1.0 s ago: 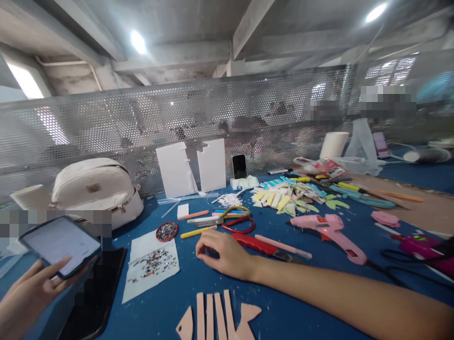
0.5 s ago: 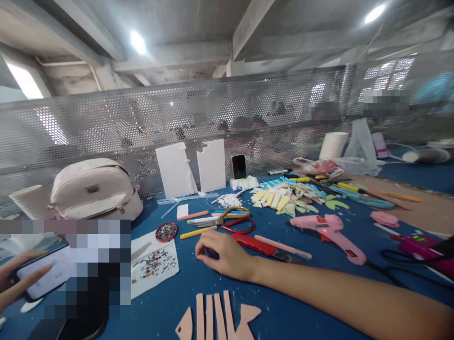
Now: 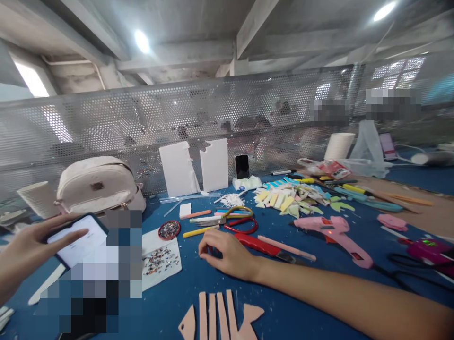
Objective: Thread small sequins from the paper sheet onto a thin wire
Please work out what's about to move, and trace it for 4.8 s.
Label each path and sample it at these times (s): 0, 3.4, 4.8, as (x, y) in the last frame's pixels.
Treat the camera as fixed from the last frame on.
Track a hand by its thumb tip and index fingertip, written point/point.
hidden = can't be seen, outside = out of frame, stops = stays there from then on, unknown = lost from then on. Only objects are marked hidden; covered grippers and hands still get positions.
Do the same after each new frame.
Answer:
left hand: (86, 227)/(82, 215) (98, 226)/(98, 220) (203, 253)/(205, 254)
right hand: (202, 254)/(203, 257) (203, 254)/(203, 256) (206, 237)/(207, 239)

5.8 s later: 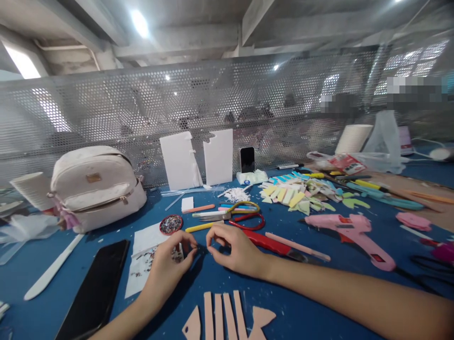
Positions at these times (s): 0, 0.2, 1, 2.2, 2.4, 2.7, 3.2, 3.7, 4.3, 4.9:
left hand: (193, 248)/(196, 248) (195, 248)/(197, 248) (201, 249)/(204, 254) (196, 246)/(197, 251) (196, 245)/(197, 249) stops
right hand: (212, 248)/(210, 249) (209, 249)/(208, 250) (208, 248)/(208, 249) (209, 238)/(212, 242) (213, 240)/(214, 245) stops

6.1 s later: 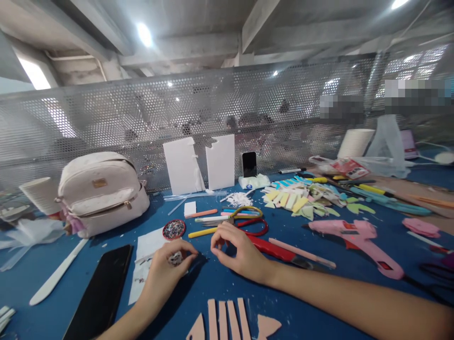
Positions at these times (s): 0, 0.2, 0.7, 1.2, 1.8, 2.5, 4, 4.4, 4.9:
thin wire with sequins: (204, 253) (205, 255) (204, 257) (207, 258) (206, 259) (206, 260) (207, 261) (207, 265) (207, 268)
left hand: (193, 252)/(197, 256) (195, 256)/(200, 258) (195, 258)/(195, 254) (198, 258)/(196, 256) (199, 260)/(198, 260) (199, 260)/(198, 259) (200, 260)/(200, 260) (202, 263)/(202, 266) (206, 264)/(203, 261)
right hand: (215, 247)/(216, 251) (214, 247)/(216, 251) (214, 252)/(215, 255) (213, 252)/(215, 256) (213, 252)/(215, 256) (214, 253)/(215, 257) (212, 256)/(215, 260) (210, 261)/(212, 264) (207, 266)/(207, 268)

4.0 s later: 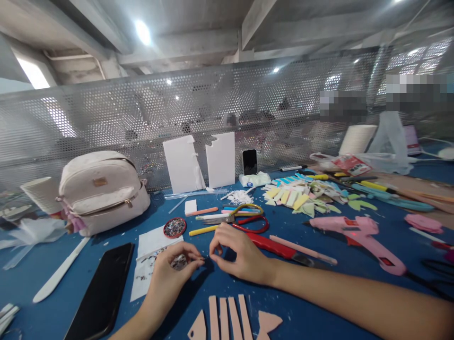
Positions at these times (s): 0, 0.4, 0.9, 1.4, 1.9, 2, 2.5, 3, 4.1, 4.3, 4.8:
thin wire with sequins: (207, 259) (207, 263) (208, 266) (214, 276) (208, 269) (208, 268) (205, 253) (211, 253) (207, 259) stops
left hand: (201, 258)/(201, 258) (202, 261)/(203, 263) (206, 262)/(204, 258) (213, 273)/(211, 272) (204, 265)/(207, 270) (203, 263)/(205, 267) (201, 252)/(205, 248) (210, 251)/(212, 256) (199, 259)/(197, 251) stops
right hand: (213, 254)/(215, 257) (210, 259)/(212, 262) (208, 263)/(208, 265) (217, 234)/(218, 239) (215, 236)/(210, 237) (209, 252)/(204, 251) (213, 237)/(215, 243) (215, 234)/(215, 239) (217, 253)/(218, 256) stops

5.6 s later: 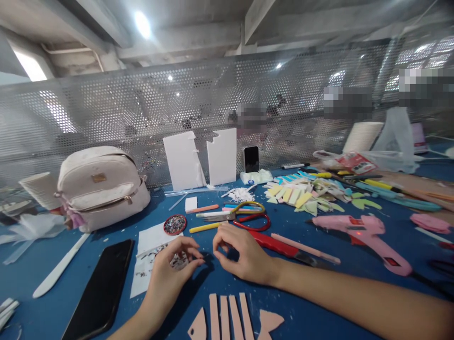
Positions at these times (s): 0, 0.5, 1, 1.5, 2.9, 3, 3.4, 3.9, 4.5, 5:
thin wire with sequins: (209, 258) (209, 257) (209, 264) (211, 268) (210, 258) (210, 259) (210, 261) stops
left hand: (200, 258)/(198, 249) (201, 258)/(199, 249) (204, 262)/(204, 258) (208, 264)/(203, 247) (202, 258)/(197, 239) (204, 259)/(196, 237) (206, 262)/(196, 237) (208, 265)/(200, 240) stops
right hand: (218, 250)/(219, 254) (218, 250)/(218, 254) (214, 261)/(213, 264) (213, 259)/(212, 262) (216, 254)/(221, 260) (217, 255)/(221, 262) stops

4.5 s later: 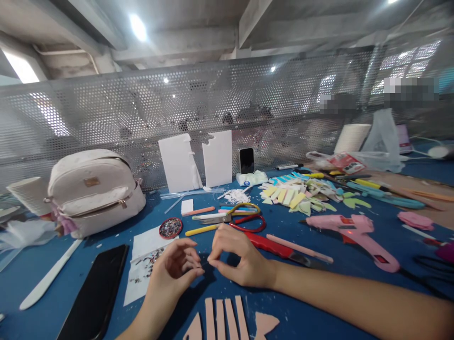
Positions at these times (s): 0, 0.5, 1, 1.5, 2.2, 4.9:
left hand: (204, 267)/(196, 246) (203, 267)/(195, 246) (202, 266)/(195, 246) (204, 270)/(200, 252) (201, 257)/(202, 255) unknown
right hand: (212, 258)/(216, 265) (211, 260)/(215, 267) (212, 258)/(215, 267) (209, 268)/(211, 274) (206, 261)/(209, 260) (207, 252)/(209, 257)

